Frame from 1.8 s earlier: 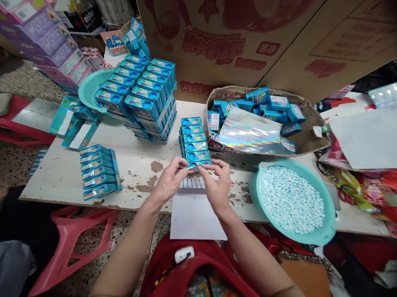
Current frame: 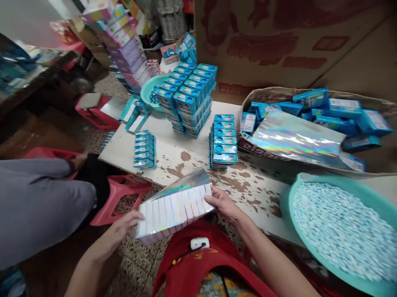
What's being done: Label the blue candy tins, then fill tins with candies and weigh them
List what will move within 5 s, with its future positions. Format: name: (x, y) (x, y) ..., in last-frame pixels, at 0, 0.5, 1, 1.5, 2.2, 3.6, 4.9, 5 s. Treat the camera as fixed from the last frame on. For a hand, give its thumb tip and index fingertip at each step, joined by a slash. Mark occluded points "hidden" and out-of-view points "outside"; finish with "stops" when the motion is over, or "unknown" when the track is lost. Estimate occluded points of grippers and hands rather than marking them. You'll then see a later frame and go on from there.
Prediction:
holographic sticker sheet: (176, 208) (189, 200) (200, 207) (207, 221) (201, 214) (200, 185) (207, 182) (207, 182)
left hand: (132, 229)/(145, 218) (169, 199)/(167, 197) (177, 211)/(174, 195) (179, 210)/(178, 207) unknown
right hand: (206, 196)/(201, 192) (212, 196)/(213, 190) (224, 215)/(226, 205) (243, 217)/(241, 213) (232, 202)/(231, 204) (233, 191)/(230, 192) (228, 143)/(236, 142) (231, 142)/(237, 142)

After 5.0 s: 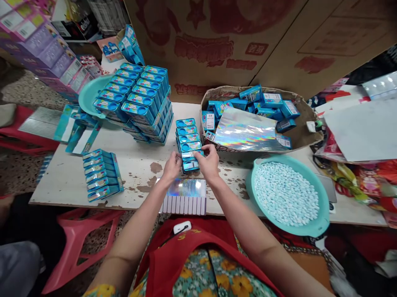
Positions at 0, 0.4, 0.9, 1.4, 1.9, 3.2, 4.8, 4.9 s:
holographic sticker strip: hidden hidden hidden (196, 186) (186, 147) (191, 146) hidden hidden
left hand: (181, 158)/(181, 157) (188, 185)/(184, 178) (188, 179)/(185, 179) (195, 188)/(194, 182) (179, 144)/(180, 142) (183, 181)/(186, 181) (178, 138)/(178, 138) (179, 140)/(178, 139)
right hand: (196, 150)/(202, 148) (202, 184)/(205, 177) (200, 190)/(199, 188) (205, 184)/(206, 186) (192, 143)/(194, 143) (193, 189)/(190, 179) (190, 136)/(193, 135) (189, 136)/(196, 132)

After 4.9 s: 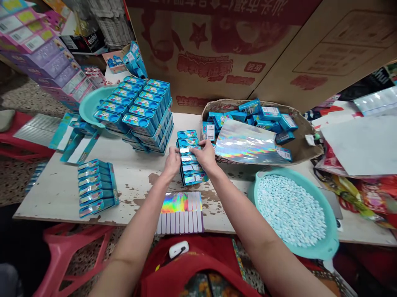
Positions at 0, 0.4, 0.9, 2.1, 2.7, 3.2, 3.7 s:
holographic sticker sheet: (179, 212) (175, 213) (174, 214) (176, 213) (172, 214) (171, 212) (168, 212)
holographic sticker strip: hidden hidden hidden hidden hidden (182, 211) (184, 182)
left hand: (181, 152)/(180, 151) (180, 197)/(176, 188) (181, 194)/(182, 193) unknown
right hand: (191, 148)/(198, 145) (218, 179)/(220, 175) (186, 211)/(185, 200) (192, 139)/(196, 138) (195, 207)/(192, 202) (186, 213)/(183, 214) (193, 178)/(194, 182)

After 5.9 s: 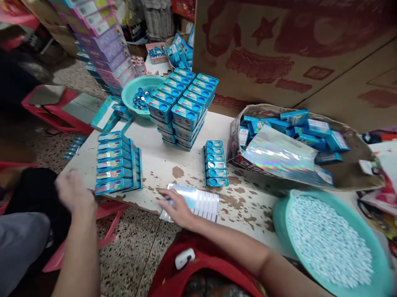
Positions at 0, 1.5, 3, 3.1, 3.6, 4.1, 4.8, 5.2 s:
holographic sticker sheet: (190, 204) (205, 212) (204, 212) (202, 215) (203, 213) (210, 213) (204, 213) (202, 214)
holographic sticker strip: hidden hidden hidden hidden (205, 202) (219, 184) stops
right hand: (160, 199)/(159, 190) (209, 211)/(208, 205) (218, 202)/(221, 198) (210, 207)/(213, 201) (205, 209)/(203, 205) (224, 183)/(224, 185) (227, 189)/(228, 185) (199, 204)/(201, 192)

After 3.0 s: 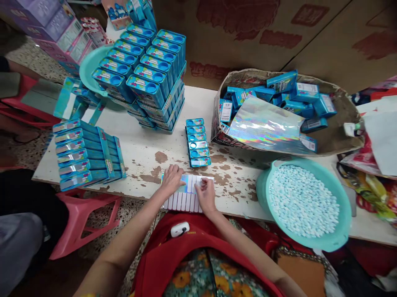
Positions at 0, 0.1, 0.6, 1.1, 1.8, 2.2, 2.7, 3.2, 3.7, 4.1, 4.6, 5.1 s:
holographic sticker strip: hidden hidden (186, 184) (195, 165) (200, 162) (200, 162) (200, 162) hidden hidden hidden hidden hidden
holographic sticker strip: hidden hidden hidden hidden hidden hidden (187, 182) (194, 146) (198, 145) (198, 145) (198, 145) hidden
holographic sticker strip: hidden hidden hidden hidden hidden hidden hidden hidden hidden hidden (184, 182) (193, 139)
left hand: (184, 180)/(182, 174) (183, 180)/(182, 176) (181, 173)/(185, 171) (190, 167)/(191, 167) (182, 172)/(181, 167) (177, 176)/(179, 174) (178, 169)/(179, 166) (186, 147)/(188, 143) (179, 164)/(178, 160) (173, 174)/(174, 174) (174, 168)/(175, 166) (186, 140)/(186, 137)
right hand: (200, 182)/(203, 178) (193, 187)/(196, 181) (187, 190)/(186, 186) (201, 163)/(202, 165) (207, 168)/(209, 164) (183, 186)/(184, 174) (192, 180)/(192, 183) (200, 146)/(201, 147) (206, 158)/(208, 154) (182, 185)/(185, 172) (189, 181)/(189, 183) (200, 138)/(200, 139)

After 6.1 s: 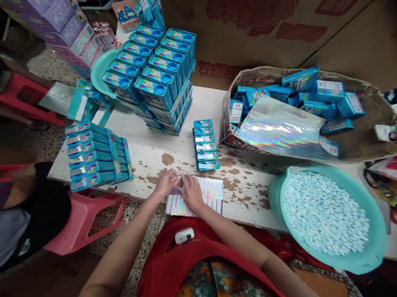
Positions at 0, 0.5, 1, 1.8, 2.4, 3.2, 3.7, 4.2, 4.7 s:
holographic sticker strip: hidden hidden hidden hidden hidden hidden (187, 171) (202, 138) (200, 129)
left hand: (177, 177)/(177, 178) (172, 174)/(173, 175) (174, 174)/(176, 174) (174, 174)/(177, 173) (175, 176)/(175, 174) (176, 175)/(176, 178) (185, 171)/(185, 166) (196, 140)/(195, 132) (194, 131)/(195, 126)
right hand: (181, 188)/(181, 175) (188, 183)/(187, 179) (186, 193)/(186, 191) (191, 190)/(192, 191) (198, 189)/(202, 191) (178, 190)/(179, 179) (197, 173)/(199, 177) (206, 138)/(209, 142) (206, 128)/(206, 129)

